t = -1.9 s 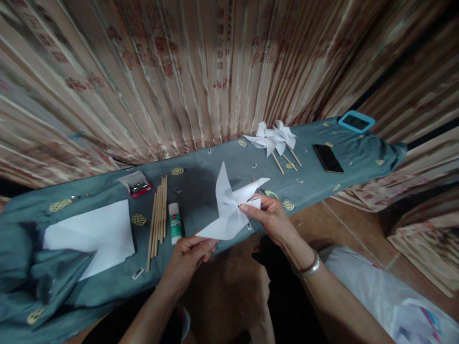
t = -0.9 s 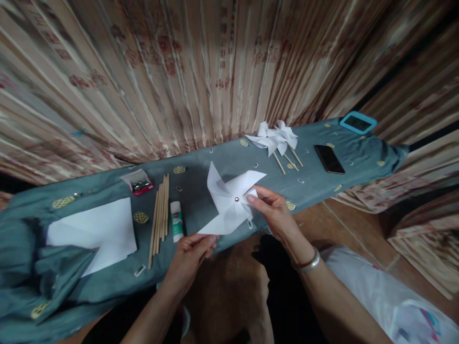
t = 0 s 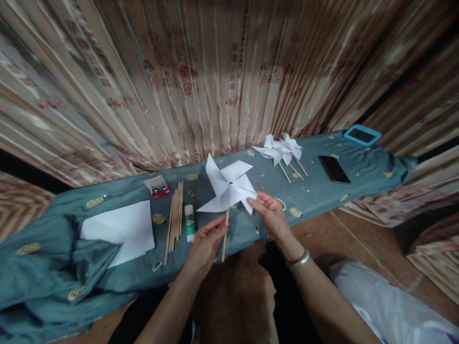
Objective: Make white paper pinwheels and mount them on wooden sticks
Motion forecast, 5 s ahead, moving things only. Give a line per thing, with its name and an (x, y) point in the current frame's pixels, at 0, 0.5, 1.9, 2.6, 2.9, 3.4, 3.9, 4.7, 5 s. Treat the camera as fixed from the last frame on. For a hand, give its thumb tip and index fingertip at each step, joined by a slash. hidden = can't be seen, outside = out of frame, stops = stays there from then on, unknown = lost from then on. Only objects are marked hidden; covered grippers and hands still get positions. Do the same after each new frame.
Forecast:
white paper pinwheel on a stick: (231, 185) (230, 185) (239, 189) (240, 191) (236, 189) (232, 189) (235, 193) (231, 193) (231, 193)
left hand: (231, 228)/(227, 216) (230, 226)/(225, 217) (236, 230)/(231, 221) (238, 232)/(232, 223) (236, 230)/(230, 221) (234, 231)/(228, 223) (238, 235)/(231, 226) stops
right hand: (246, 199)/(247, 195) (245, 204)/(245, 198) (267, 191)/(270, 183) (260, 196)/(260, 188) (255, 201)/(256, 193) (245, 209)/(245, 212) (242, 219)/(243, 223) (238, 215)/(238, 225) (237, 216)/(236, 225)

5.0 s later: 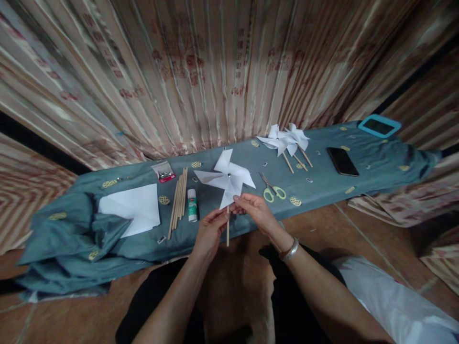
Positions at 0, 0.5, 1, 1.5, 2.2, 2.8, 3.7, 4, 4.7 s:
white paper pinwheel on a stick: (229, 177) (228, 175) (235, 175) (255, 185) (256, 194) (274, 220) (261, 213) (252, 200) (258, 187)
left hand: (232, 213)/(228, 209) (231, 213)/(225, 207) (237, 214)/(231, 208) (249, 223)/(243, 216) (246, 226)/(241, 222) (225, 227)/(231, 224) (238, 234)/(236, 230) (246, 231)/(241, 230) (253, 229)/(248, 225)
right hand: (233, 196)/(233, 207) (257, 183)/(255, 193) (262, 182)/(262, 177) (262, 184)/(261, 168) (261, 196)/(260, 189) (268, 208)/(263, 201) (260, 212)/(259, 206) (254, 201)/(254, 196) (260, 189)/(259, 187)

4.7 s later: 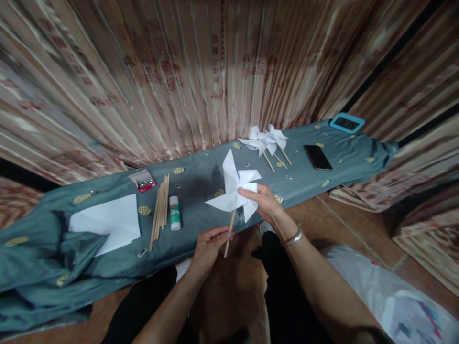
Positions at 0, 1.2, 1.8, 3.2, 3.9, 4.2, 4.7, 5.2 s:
white paper pinwheel on a stick: (237, 189) (222, 179) (220, 179) (210, 179) (217, 180) (213, 179) (209, 179) (204, 178)
left hand: (235, 232)/(232, 228) (229, 221)/(228, 218) (227, 222)/(226, 218) (226, 220)/(224, 216) (226, 222)/(226, 218) (225, 220)/(224, 217) stops
right hand: (237, 191)/(238, 190) (231, 196)/(230, 205) (251, 184)/(251, 183) (226, 203)/(230, 210) (248, 183)/(249, 178) (247, 185)/(248, 183) (242, 190)/(243, 193) (231, 197)/(233, 203)

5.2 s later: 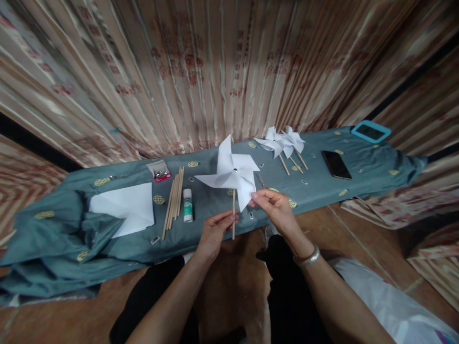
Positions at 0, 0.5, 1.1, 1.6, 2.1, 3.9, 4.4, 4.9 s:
white paper pinwheel on a stick: (235, 171) (237, 171) (240, 168) (264, 138) (270, 138) (265, 146) stops
left hand: (239, 215)/(235, 212) (240, 215)/(237, 212) (246, 210)/(243, 207) (245, 211)/(242, 205) (239, 212)/(237, 208) (108, 258)/(119, 248) (119, 275)/(126, 261) (119, 277)/(126, 264)
right hand: (250, 195)/(250, 201) (241, 201)/(242, 207) (239, 204)/(240, 207) (266, 171)/(266, 174) (276, 158)/(276, 159) unknown

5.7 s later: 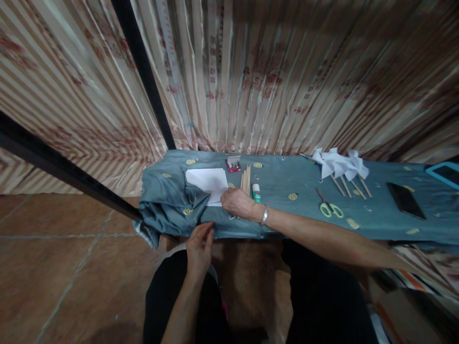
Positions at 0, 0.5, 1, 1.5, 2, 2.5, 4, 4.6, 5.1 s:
square sheet of white paper: (210, 183) (216, 178) (274, 159) (291, 199) (297, 201) (291, 198) stops
left hand: (212, 229)/(214, 223) (212, 228)/(215, 223) (249, 228)/(251, 221) (281, 213)/(291, 199) (297, 212)/(298, 207) (300, 226)/(304, 209) (298, 232)/(296, 212) unknown
right hand: (226, 201)/(227, 203) (244, 182)/(244, 184) (310, 175)/(304, 175) (323, 210)/(313, 207) (322, 213)/(315, 209) (306, 198)/(302, 198) (297, 205)/(302, 192) (330, 211)/(332, 198) (314, 215)/(303, 206)

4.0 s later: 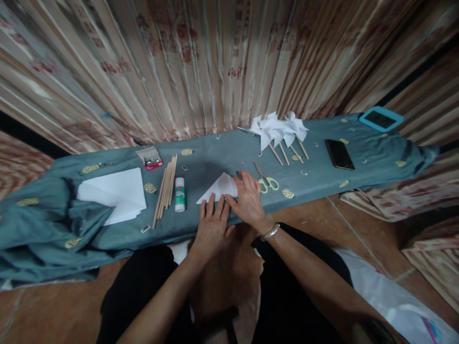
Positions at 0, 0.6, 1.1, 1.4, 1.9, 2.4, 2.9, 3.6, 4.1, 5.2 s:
square sheet of white paper: (224, 189) (225, 189) (226, 188) (226, 189) (231, 192) (236, 183) (224, 195) (227, 195) (230, 189) (220, 189)
right hand: (228, 194)/(233, 178) (265, 190)/(266, 175) (244, 202)/(234, 194) (249, 201)/(244, 193) (253, 196)/(254, 185) (262, 190)/(260, 181) (242, 216)/(230, 203) (253, 205)/(238, 187) (248, 198)/(235, 194) (231, 188)/(230, 190)

